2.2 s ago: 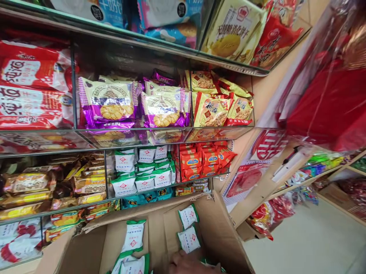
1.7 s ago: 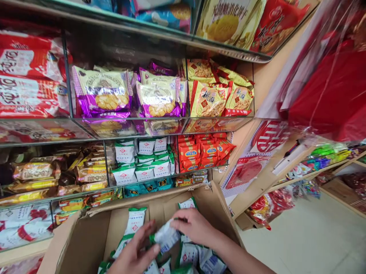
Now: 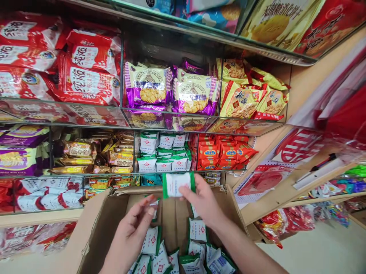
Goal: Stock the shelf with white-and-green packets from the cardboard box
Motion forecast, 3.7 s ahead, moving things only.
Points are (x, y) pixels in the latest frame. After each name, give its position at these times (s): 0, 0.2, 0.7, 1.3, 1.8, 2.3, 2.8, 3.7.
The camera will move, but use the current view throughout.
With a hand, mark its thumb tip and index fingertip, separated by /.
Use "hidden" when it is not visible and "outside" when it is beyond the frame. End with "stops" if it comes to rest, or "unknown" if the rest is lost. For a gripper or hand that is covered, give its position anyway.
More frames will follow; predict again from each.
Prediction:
white-and-green packet: (178, 185) (165, 147) (147, 144) stops
white-and-green packet: (196, 211) (196, 211) (196, 211) (196, 210) (196, 210) (195, 208) (183, 219) (175, 226)
left hand: (154, 209)/(155, 197) (154, 190)/(155, 171) (161, 172)/(154, 156) (157, 174)/(155, 155) (162, 196)/(170, 183) (174, 227)/(175, 205) (184, 221)/(183, 210) (163, 210)/(164, 199)
right hand: (181, 187)/(181, 180) (166, 149)/(169, 138) (150, 145)/(151, 138) (163, 183)/(159, 184) (197, 222)/(192, 201) (194, 210)/(195, 204) (192, 201)/(197, 214) (187, 207)/(188, 223)

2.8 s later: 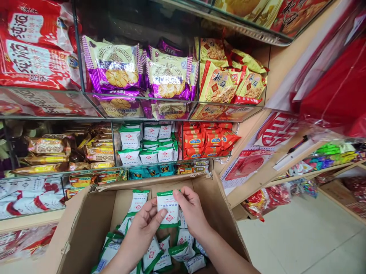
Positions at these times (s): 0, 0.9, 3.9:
white-and-green packet: (168, 209) (159, 216) (129, 139)
white-and-green packet: (182, 219) hidden (178, 211)
left hand: (168, 210)/(168, 201) (147, 203)/(149, 192) (162, 220)/(159, 204)
right hand: (176, 191)/(182, 203) (172, 197)/(173, 212) (177, 211)/(179, 209)

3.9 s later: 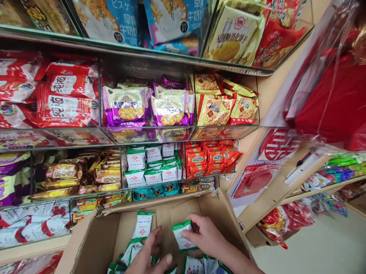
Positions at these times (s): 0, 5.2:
white-and-green packet: (185, 235) (153, 156)
right hand: (183, 234)/(186, 232) (158, 170)/(157, 168)

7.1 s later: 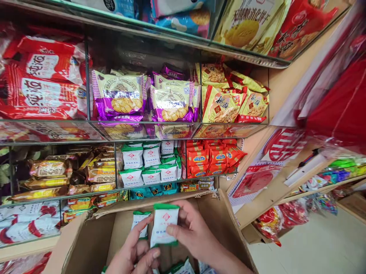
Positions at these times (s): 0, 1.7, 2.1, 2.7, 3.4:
white-and-green packet: (165, 225) (152, 156) stops
white-and-green packet: hidden (203, 266) (202, 241) (168, 226) (165, 230)
right hand: (168, 224)/(170, 205) outside/(200, 266) (203, 242)/(195, 226) (176, 226)/(175, 218) (173, 236)/(180, 234)

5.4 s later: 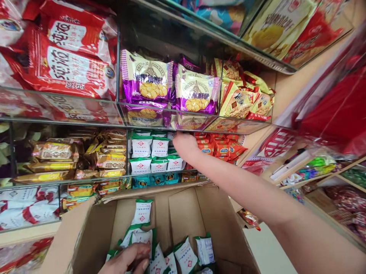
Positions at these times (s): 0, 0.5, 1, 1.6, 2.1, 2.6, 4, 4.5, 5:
white-and-green packet: (205, 250) (204, 242) (204, 235) (183, 220) (182, 219) (182, 232) (161, 232) (179, 159) (173, 143)
right hand: (180, 142)/(178, 144) (198, 250)/(193, 239) (207, 237)/(205, 234) (195, 220)/(192, 209) (205, 234)/(199, 223) (192, 234)/(191, 215) (152, 247)/(165, 243) (180, 171)/(186, 166) (172, 147)/(178, 141)

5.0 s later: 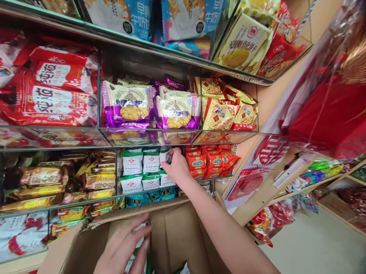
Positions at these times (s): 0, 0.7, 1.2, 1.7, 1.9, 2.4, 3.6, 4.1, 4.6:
white-and-green packet: (184, 269) (184, 269) (184, 269) (178, 257) (175, 252) (168, 249) (168, 155) (162, 162) hidden
left hand: (146, 235)/(154, 216) (155, 182)/(156, 166) (153, 186)/(156, 172) outside/(175, 258) (168, 257)/(168, 235) (171, 248)/(169, 249) (163, 167)/(166, 157) (156, 169)/(163, 159) (151, 170)/(164, 162)
right hand: (164, 161)/(170, 154) (169, 154)/(167, 154) (165, 195)/(167, 195) outside (176, 250)/(178, 249) (174, 245)/(177, 240) (174, 155)/(173, 152) (167, 157)/(164, 158) unknown

